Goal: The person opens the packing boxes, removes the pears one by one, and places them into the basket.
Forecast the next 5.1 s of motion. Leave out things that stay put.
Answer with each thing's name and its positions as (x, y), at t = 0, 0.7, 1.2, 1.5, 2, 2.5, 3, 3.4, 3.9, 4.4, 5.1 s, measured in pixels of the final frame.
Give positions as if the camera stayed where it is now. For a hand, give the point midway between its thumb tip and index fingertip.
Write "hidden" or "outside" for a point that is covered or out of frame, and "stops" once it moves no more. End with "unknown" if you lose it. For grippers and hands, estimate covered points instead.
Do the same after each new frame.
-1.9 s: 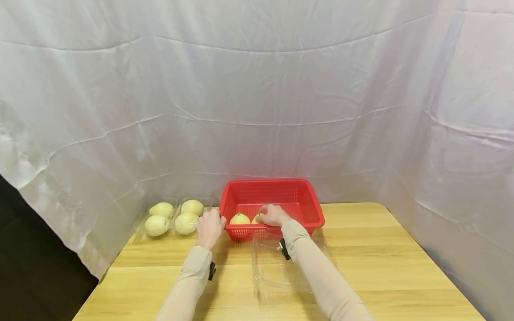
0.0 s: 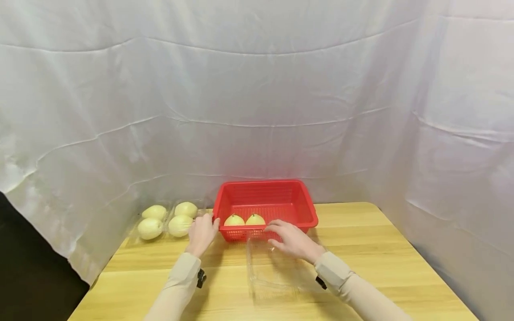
empty clear plastic clamshell box: (288, 266) (288, 266) (290, 265) (299, 264) (321, 264) (341, 262) (358, 256) (359, 243) (355, 230) (351, 219) (350, 217)
right hand: (268, 236) (276, 275) (277, 291) (287, 291) (317, 292) (344, 286) (365, 275) (361, 260) (358, 245) (351, 231) (344, 221)

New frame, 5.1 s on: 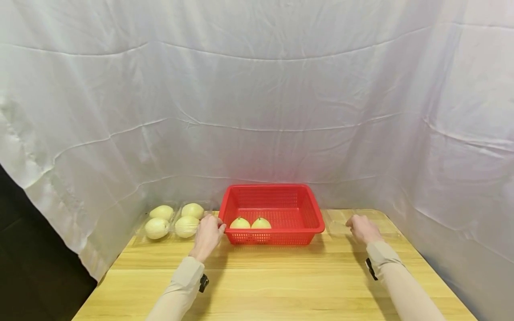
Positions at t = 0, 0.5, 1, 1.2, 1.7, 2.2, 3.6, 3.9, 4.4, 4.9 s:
clear plastic clamshell pear box: (190, 221) (190, 221) (190, 221) (190, 221) (190, 221) (190, 221) (193, 221) (193, 222) (192, 223) (193, 232)
pale yellow pear: (187, 226) (187, 226) (187, 226) (187, 226) (187, 226) (187, 226) hidden hidden hidden (191, 237)
pale yellow pear: (192, 211) (192, 211) (192, 211) (192, 211) (192, 211) (192, 211) (195, 212) (197, 213) (197, 214) (198, 222)
left hand: (226, 229) (226, 229) (226, 228) (226, 228) (223, 223) (207, 224) (204, 231) (203, 230) (202, 221) (206, 228)
right hand: (351, 227) (352, 226) (350, 225) (348, 223) (329, 218) (315, 225) (312, 231) stops

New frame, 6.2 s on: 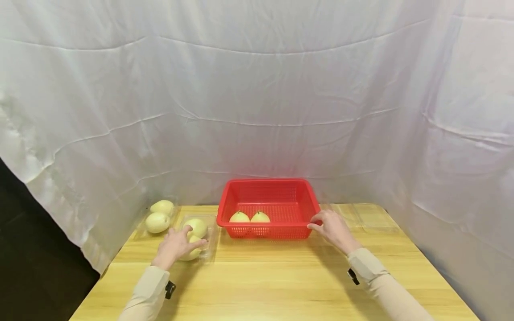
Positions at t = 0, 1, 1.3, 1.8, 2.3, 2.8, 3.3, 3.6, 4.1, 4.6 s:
clear plastic clamshell pear box: (194, 240) (199, 252) (201, 258) (222, 264) (248, 264) (266, 264) (270, 263) stops
pale yellow pear: (190, 250) (194, 263) (196, 269) (217, 275) (244, 274) (263, 273) (266, 273) (265, 273) (265, 272) (266, 268)
pale yellow pear: (196, 229) (199, 240) (202, 246) (222, 250) (245, 250) (262, 249) (265, 248) stops
left hand: (200, 234) (196, 242) (194, 249) (214, 254) (243, 253) (253, 251) (253, 258) (252, 262) (252, 271) (256, 281)
right hand: (310, 225) (308, 225) (304, 227) (291, 241) (272, 263) (268, 273) (260, 274) (256, 272) stops

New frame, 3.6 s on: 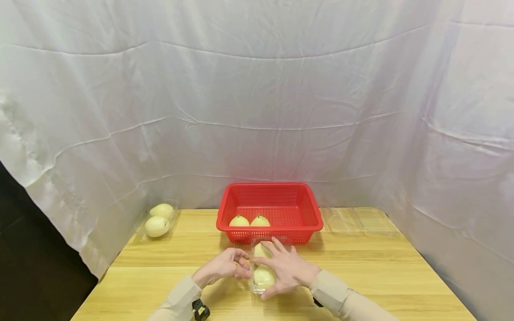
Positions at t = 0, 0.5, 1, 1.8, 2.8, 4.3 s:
left hand: (252, 266) (252, 275) (256, 286) (251, 268) (259, 247) (259, 244)

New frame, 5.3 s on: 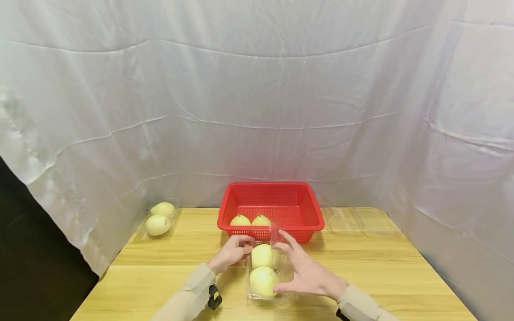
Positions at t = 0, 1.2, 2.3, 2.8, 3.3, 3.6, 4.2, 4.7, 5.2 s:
clear plastic clamshell pear box: (268, 268) (280, 270) (286, 270) stops
pale yellow pear: (263, 281) (263, 281) (263, 281) (263, 281) (271, 275) (272, 276) (271, 273) (272, 265) (269, 243)
left hand: (256, 245) (256, 243) (259, 247) (273, 271) (280, 276) (284, 278) (283, 276) (282, 264) (277, 241)
right hand: (275, 267) (328, 248) (322, 233) (305, 228) stops

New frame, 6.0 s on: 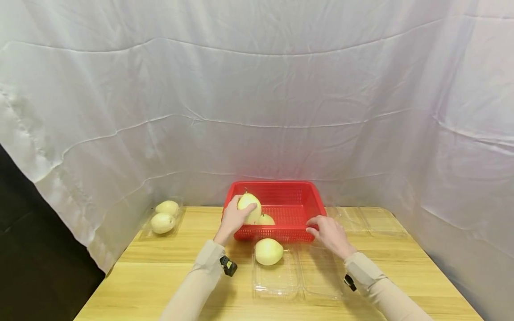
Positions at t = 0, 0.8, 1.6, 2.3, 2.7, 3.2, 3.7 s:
pale yellow pear: (249, 208) (255, 200) (256, 206) (261, 211) stops
left hand: (253, 200) (262, 196) (264, 202) (262, 209) (260, 208) (249, 213) (233, 215)

